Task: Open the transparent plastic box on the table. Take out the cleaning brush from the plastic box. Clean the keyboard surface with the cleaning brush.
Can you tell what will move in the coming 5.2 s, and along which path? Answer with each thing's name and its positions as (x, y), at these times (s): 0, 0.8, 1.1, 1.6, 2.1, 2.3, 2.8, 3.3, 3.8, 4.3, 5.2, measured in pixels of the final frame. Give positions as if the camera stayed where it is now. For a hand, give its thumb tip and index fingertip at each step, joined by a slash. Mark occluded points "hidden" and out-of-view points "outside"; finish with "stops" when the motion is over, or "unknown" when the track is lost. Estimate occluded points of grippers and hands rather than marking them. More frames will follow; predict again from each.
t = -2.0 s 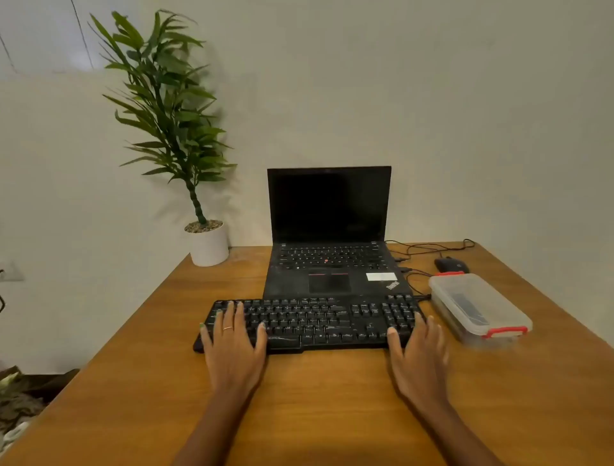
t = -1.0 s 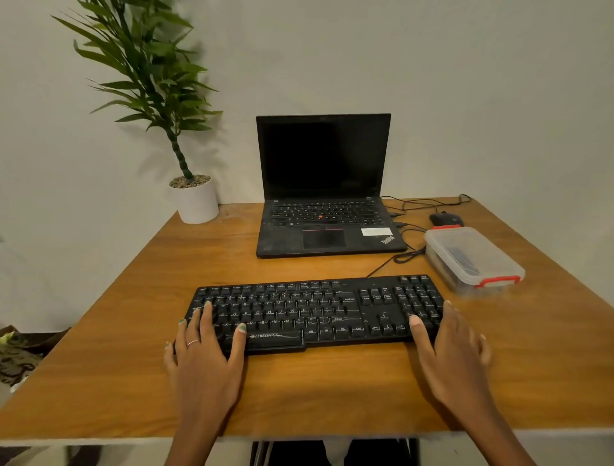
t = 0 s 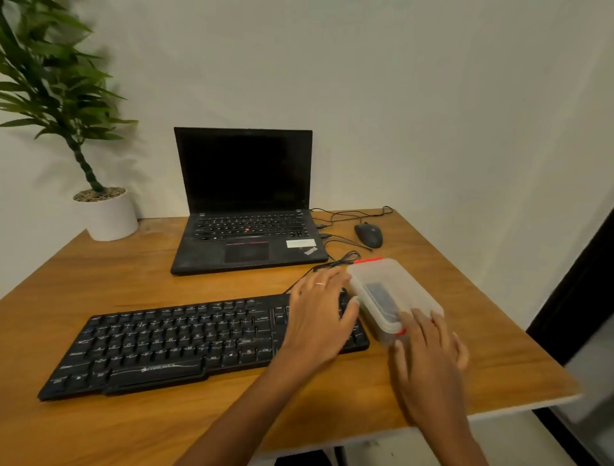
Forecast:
black external keyboard: (211, 341) (211, 341) (211, 341) (211, 341) (211, 341) (211, 341) (211, 341) (211, 341) (209, 339) (179, 331) (175, 324)
clear plastic lid: (394, 292) (402, 300) (404, 301) (398, 299) (441, 283) (452, 300) (450, 315) (457, 315) stops
black cleaning brush: hidden hidden hidden hidden (392, 309) (392, 309) (392, 309) (383, 305) (383, 303) (398, 284) (339, 332)
left hand: (359, 293)/(351, 266) (377, 255)/(364, 271) (367, 248)/(369, 268) (385, 325)/(360, 293) (415, 326)/(379, 292) (405, 330)/(377, 291) (402, 329)/(372, 291) (401, 354)/(375, 300) (372, 381)/(366, 348) (340, 335)/(340, 305) (284, 266)/(285, 252)
right hand: (399, 348)/(404, 317) (414, 349)/(411, 336) (411, 358)/(414, 334) (383, 333)/(417, 300) (472, 303)/(450, 299) (491, 310)/(475, 310) (473, 328)/(489, 320) (373, 300)/(386, 275) (371, 312)/(389, 265) (385, 288)/(411, 250) (334, 319)/(339, 301)

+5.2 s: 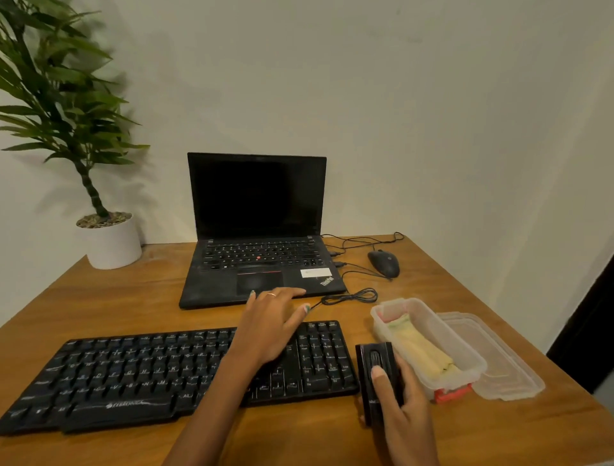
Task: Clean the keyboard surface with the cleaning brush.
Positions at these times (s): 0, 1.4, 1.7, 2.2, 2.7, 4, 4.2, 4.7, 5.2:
black cleaning brush: (379, 382) (358, 375) (378, 362) (369, 326) (341, 311) (334, 311) (331, 304) (345, 318) (338, 333)
left hand: (307, 302)/(306, 285) (359, 327)/(360, 312) (327, 341)/(312, 296) (326, 392)/(309, 307) (325, 395)/(307, 309) (328, 389)/(307, 313) stops
right hand: (371, 367)/(372, 343) (357, 355)/(354, 350) (386, 351)/(385, 337) (362, 328)/(381, 298) (333, 290)/(343, 287) (328, 294)/(331, 282) (325, 287)/(330, 277) (333, 299)/(337, 289) (327, 315)/(331, 306)

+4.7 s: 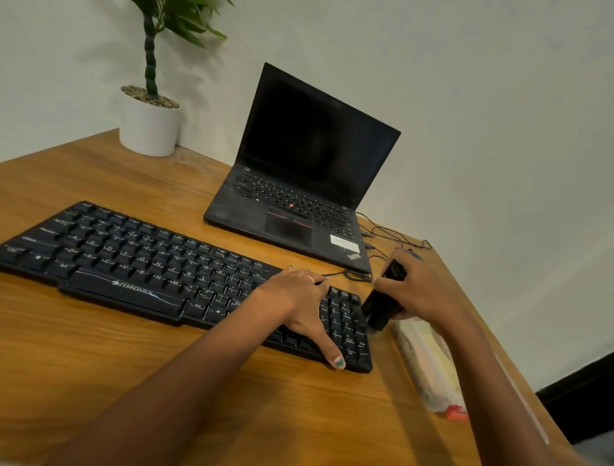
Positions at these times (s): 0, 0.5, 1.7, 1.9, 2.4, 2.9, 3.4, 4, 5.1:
black cleaning brush: (385, 297) (378, 308) (395, 342) (387, 318) (390, 328) (392, 330) (381, 296) (372, 272) (363, 280)
right hand: (373, 273)/(381, 266) (365, 287)/(374, 279) (382, 307)/(393, 307) (381, 291)/(392, 291) (374, 300)/(385, 298) (376, 305)/(385, 300) (376, 274)/(385, 272) (372, 251)/(381, 248) (352, 254)/(361, 250)

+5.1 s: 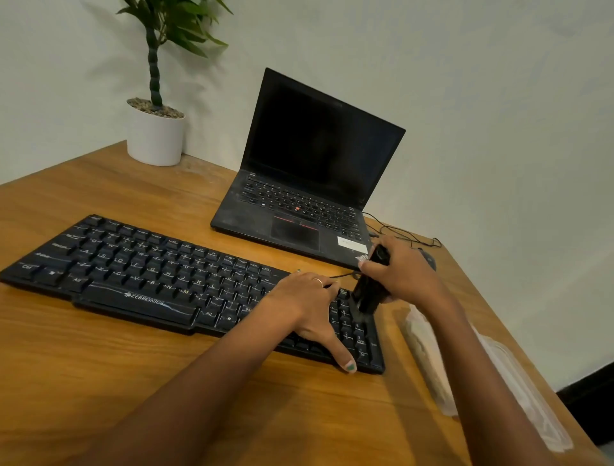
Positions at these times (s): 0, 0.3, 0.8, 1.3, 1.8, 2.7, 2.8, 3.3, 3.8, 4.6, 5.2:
black cleaning brush: (371, 282) (374, 286) (374, 278) (369, 274) (375, 286) (380, 300) (378, 315) (379, 328) (385, 315) (385, 336) (376, 280)
right hand: (359, 256)/(369, 252) (365, 256)/(374, 253) (371, 254)/(379, 251) (365, 250)/(373, 245) (368, 257)/(376, 254) (370, 276)/(379, 274) (368, 285)/(378, 284) (374, 294)/(385, 294) (378, 286)/(388, 289) (371, 304)/(380, 303) (375, 256)/(382, 255)

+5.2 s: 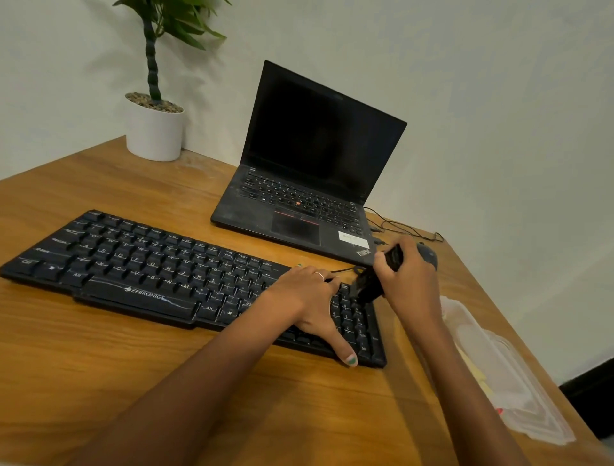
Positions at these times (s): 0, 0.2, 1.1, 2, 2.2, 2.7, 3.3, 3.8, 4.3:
black cleaning brush: (377, 275) (395, 325) (391, 308) (392, 269) (369, 263) (368, 274) (366, 273) (370, 284) (375, 303)
left hand: (353, 357)/(343, 275) (352, 357)/(344, 273) (353, 355)/(344, 273) (332, 354)/(305, 300) (334, 353)/(307, 292) (331, 352)/(308, 276) stops
right hand: (376, 250)/(383, 249) (388, 301)/(396, 301) (385, 284)/(393, 285) (384, 251)/(403, 248) (360, 248)/(376, 244) (358, 252)/(370, 245) (359, 255)/(370, 250) (359, 262)/(371, 255) (362, 277)/(374, 269)

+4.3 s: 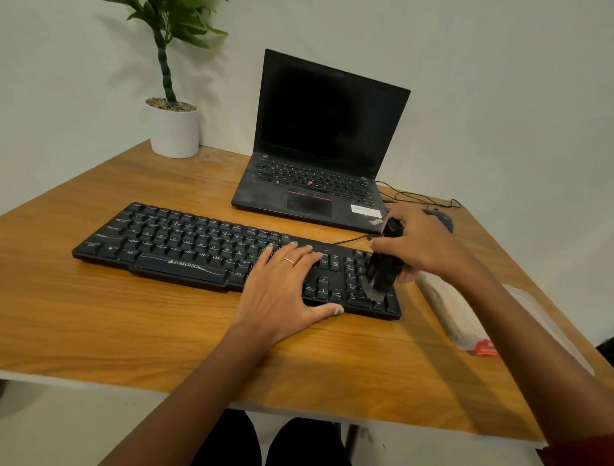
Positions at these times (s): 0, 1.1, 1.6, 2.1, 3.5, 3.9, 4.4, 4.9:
black cleaning brush: (385, 259) (388, 272) (379, 270) (370, 268) (364, 242) (361, 246) (365, 236) (362, 262)
right hand: (370, 236)/(382, 229) (375, 247)/(388, 238) (366, 249)/(379, 245) (358, 247)/(372, 241) (355, 224)/(368, 216) (348, 229)/(360, 218) (353, 222)/(365, 211) (347, 241)/(359, 233)

